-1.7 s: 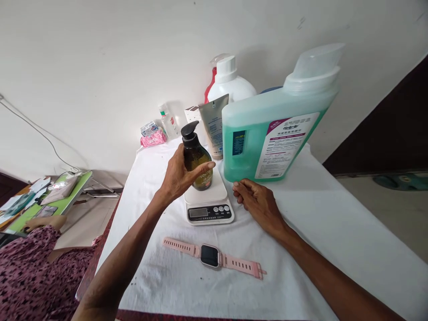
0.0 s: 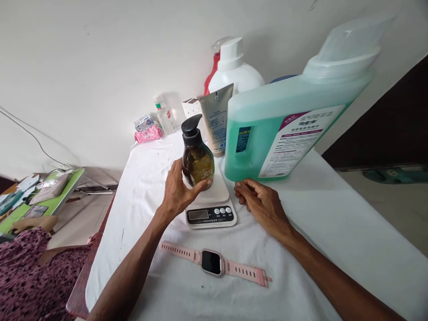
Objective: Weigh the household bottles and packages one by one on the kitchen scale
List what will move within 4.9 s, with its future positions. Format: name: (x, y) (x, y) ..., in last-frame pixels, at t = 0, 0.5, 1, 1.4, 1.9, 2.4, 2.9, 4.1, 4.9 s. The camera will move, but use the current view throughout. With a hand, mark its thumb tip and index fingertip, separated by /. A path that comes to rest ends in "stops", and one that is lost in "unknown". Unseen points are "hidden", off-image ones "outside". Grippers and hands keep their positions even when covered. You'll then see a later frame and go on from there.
dark olive pump bottle: (197, 160) (190, 130) (195, 125) stops
clear bottle with white cap: (165, 116) (165, 116) (165, 116) (167, 118) (167, 121) (192, 159) (199, 167) (199, 167) (189, 158)
left hand: (209, 181)/(191, 165) (199, 141)/(187, 135) (202, 137)/(190, 132) (171, 105)/(153, 100) (168, 105)/(159, 109) (197, 139)/(191, 133) (195, 155)/(189, 141) (170, 175)/(171, 174) (199, 173)/(183, 166)

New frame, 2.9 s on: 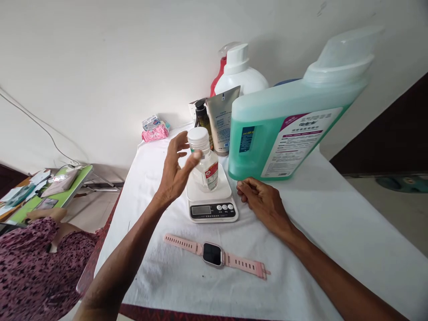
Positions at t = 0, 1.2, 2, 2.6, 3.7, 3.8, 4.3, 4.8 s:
clear bottle with white cap: (204, 163) (204, 163) (195, 154) (207, 136) (218, 143) stops
white and blue soap box: (150, 122) (150, 122) (150, 122) (150, 122) (150, 122) (150, 122) (156, 119) (164, 124)
left hand: (201, 149)/(196, 137) (176, 170)/(177, 170) (204, 168)/(189, 161) (216, 148)/(202, 144) (175, 138)/(163, 134) (163, 136)/(148, 129) (166, 121)/(154, 118) (169, 128)/(160, 120)

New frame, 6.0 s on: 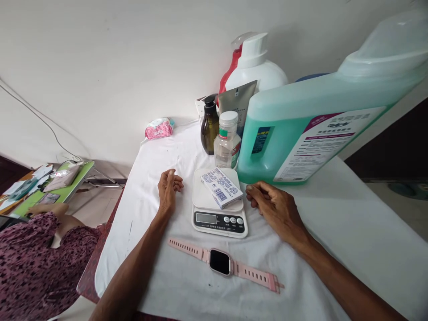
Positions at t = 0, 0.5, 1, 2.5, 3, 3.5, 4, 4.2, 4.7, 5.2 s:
white and blue soap box: (221, 186) (221, 186) (223, 184) (289, 209) stops
pink and teal wet wipes pack: (159, 129) (159, 129) (159, 129) (158, 129) (160, 136) (154, 140) (205, 183) (220, 183) stops
left hand: (172, 170)/(175, 172) (180, 172)/(178, 171) (230, 200)/(221, 168) (177, 127)/(170, 115) (170, 130)/(164, 129) (158, 142)/(150, 144) (195, 192)/(189, 176) (210, 197)/(208, 172) (180, 154)/(202, 164) (175, 158)/(199, 163)

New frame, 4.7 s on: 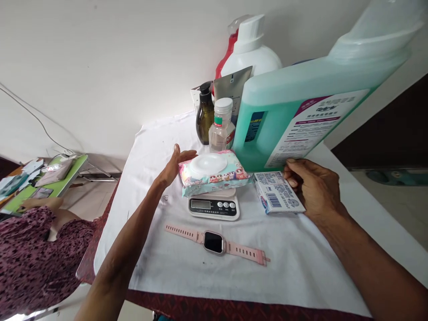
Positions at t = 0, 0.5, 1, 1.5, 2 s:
pink and teal wet wipes pack: (213, 172) (213, 172) (213, 172) (212, 169) (263, 173)
left hand: (175, 142)/(197, 152) (170, 147)/(194, 152) (199, 184)/(189, 153) (204, 185)/(191, 163) (252, 173)/(227, 156)
right hand: (277, 160)/(286, 171) (279, 158)/(292, 170) (233, 209)/(250, 226) (244, 234)/(265, 256) (246, 230)/(269, 251)

